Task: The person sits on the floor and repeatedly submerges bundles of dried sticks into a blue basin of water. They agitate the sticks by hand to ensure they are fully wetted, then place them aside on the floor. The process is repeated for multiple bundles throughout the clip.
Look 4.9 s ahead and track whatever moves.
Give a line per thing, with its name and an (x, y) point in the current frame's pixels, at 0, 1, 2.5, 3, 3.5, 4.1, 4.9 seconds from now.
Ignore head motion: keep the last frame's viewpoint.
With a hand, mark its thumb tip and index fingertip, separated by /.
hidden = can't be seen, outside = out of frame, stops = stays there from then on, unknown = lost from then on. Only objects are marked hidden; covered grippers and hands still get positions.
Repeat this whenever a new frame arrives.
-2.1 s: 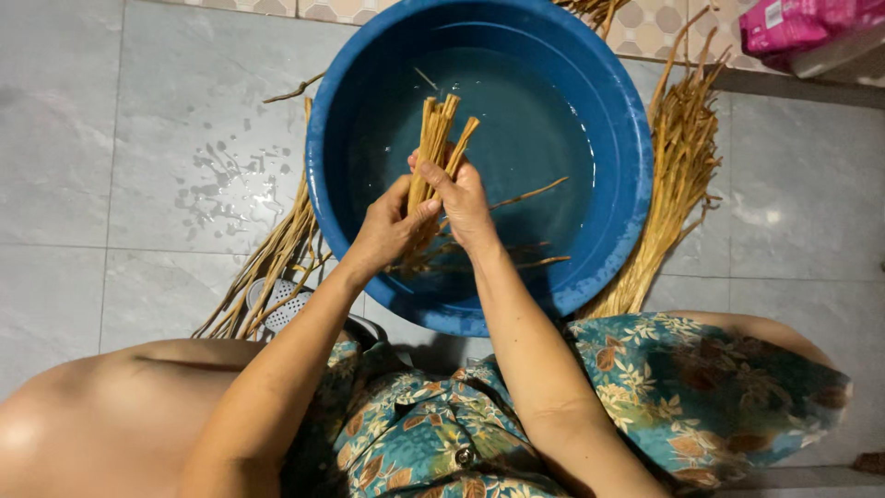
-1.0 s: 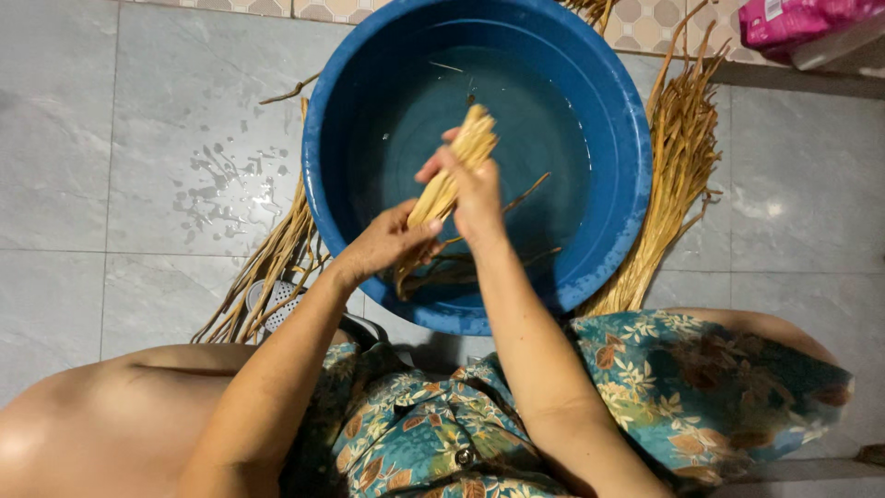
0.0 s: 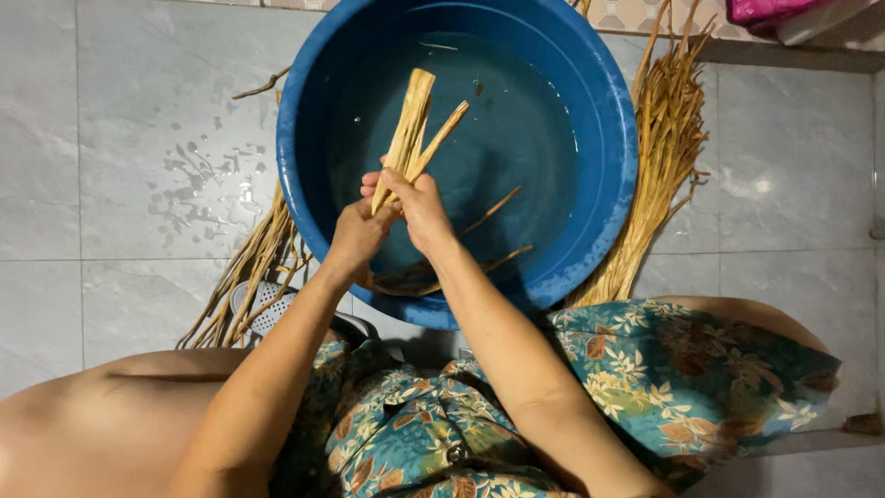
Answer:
bundle of dried yellow sticks: (394, 180) (369, 192) (445, 155) (539, 86) outside hidden hidden
left hand: (402, 205)/(407, 211) (382, 192)/(385, 208) (404, 202)/(413, 203) (423, 204)/(429, 204) (418, 204)/(422, 204) (264, 105)/(272, 109) (293, 222)/(254, 182)
right hand: (400, 167)/(391, 162) (444, 156)/(483, 103) (402, 185)/(398, 202) (538, 77)/(531, 82) (874, 71)/outside (671, 343)/(664, 332) (585, 207)/(584, 157)

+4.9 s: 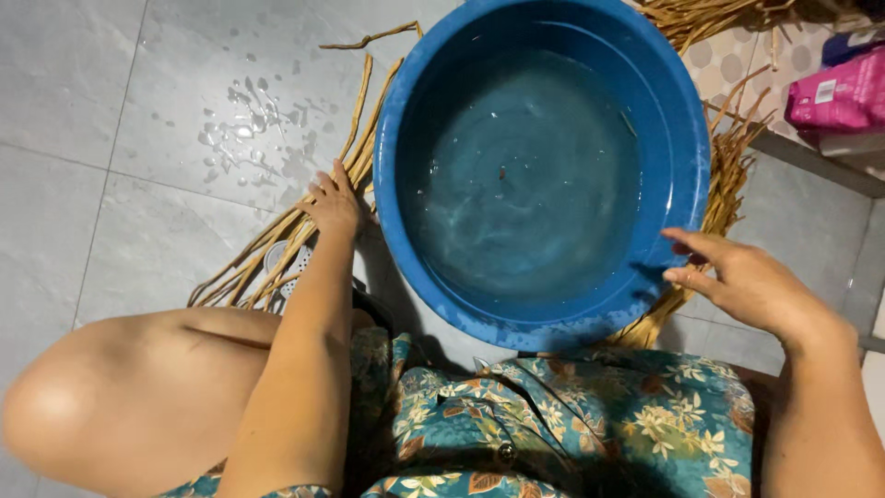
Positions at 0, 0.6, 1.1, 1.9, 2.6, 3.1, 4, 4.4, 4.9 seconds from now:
small bundle of dried yellow sticks: (321, 205) (312, 147) (269, 111) (530, 141) (552, 169) (516, 183) (508, 180) (512, 176) (524, 171)
loose bunch of long dried sticks: (279, 242) (340, 133) (332, 148) stops
left hand: (358, 200)/(333, 152) (322, 181)/(310, 171) (293, 138)/(287, 133) (502, 112)/(487, 103) (486, 217)/(472, 188) (481, 183)/(472, 185) (499, 238)/(480, 235) (513, 268)/(508, 259) (502, 257)/(480, 244)
right hand: (667, 279)/(673, 234) (671, 253)/(675, 205) (675, 252)/(681, 203) (656, 273)/(747, 130) (519, 218)/(532, 213) (499, 227)/(498, 215) (458, 268)/(451, 256) (491, 233)/(483, 231) (497, 211)/(486, 216)

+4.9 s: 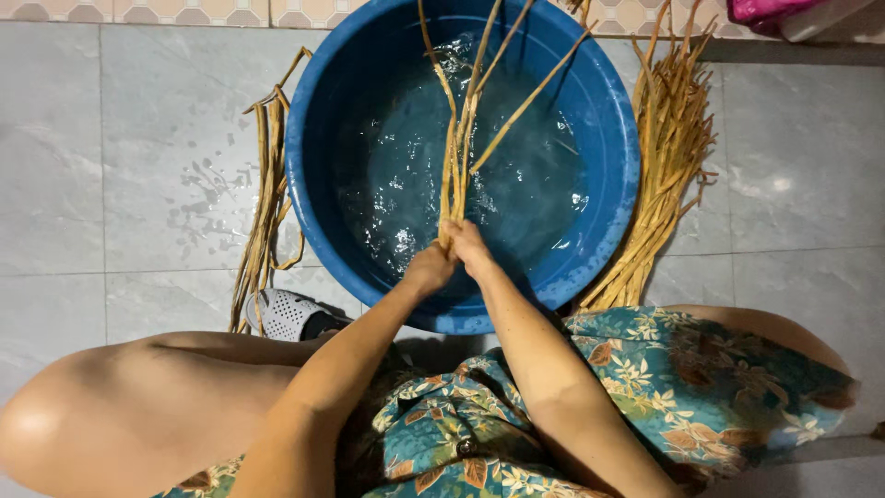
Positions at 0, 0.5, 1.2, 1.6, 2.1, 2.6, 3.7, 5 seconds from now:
small bundle of dried yellow sticks: (456, 166) (448, 207) (439, 236) (433, 179) (461, 236) (448, 189) (468, 252) (411, 143)
left hand: (461, 251)/(442, 245) (378, 240)/(378, 234) (383, 265)/(375, 262) (403, 253)/(392, 274) (388, 275)/(382, 277) (406, 265)/(404, 278) (400, 311)/(386, 329) (366, 201)/(357, 223)
right hand: (441, 210)/(436, 218) (575, 179)/(556, 178) (554, 193)/(570, 173) (403, 205)/(406, 207) (547, 169)/(536, 173) (411, 198)/(407, 200) (493, 189)/(488, 184) (470, 148)/(424, 165)

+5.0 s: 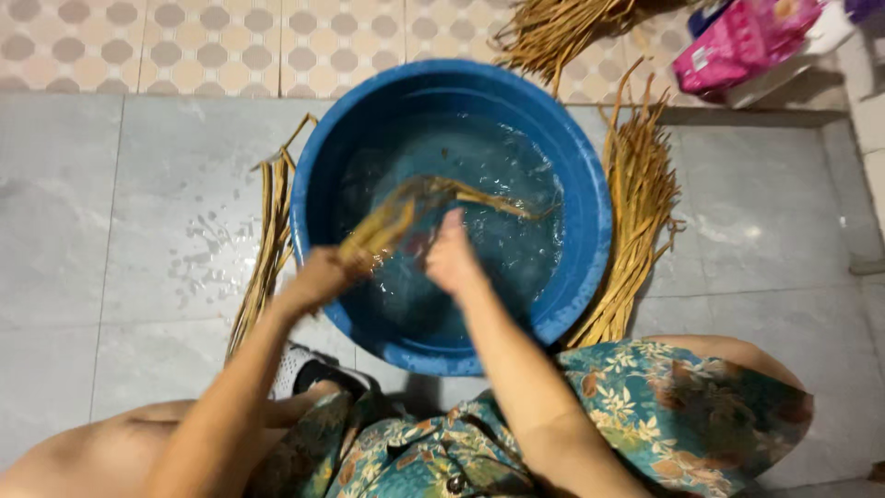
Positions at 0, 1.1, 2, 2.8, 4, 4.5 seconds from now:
small bundle of dried yellow sticks: (408, 201) (419, 236) (399, 192) (409, 222) (417, 226) (423, 238)
left hand: (366, 253)/(357, 273) (342, 208)/(375, 225) (394, 218)/(419, 218) (403, 251)/(406, 255) (406, 261)/(402, 275) (404, 274)/(400, 281)
right hand: (461, 204)/(419, 220) (410, 254)/(409, 249) (394, 215)/(399, 207) (404, 220)/(390, 219) (410, 221)/(408, 214) (422, 222)/(423, 206)

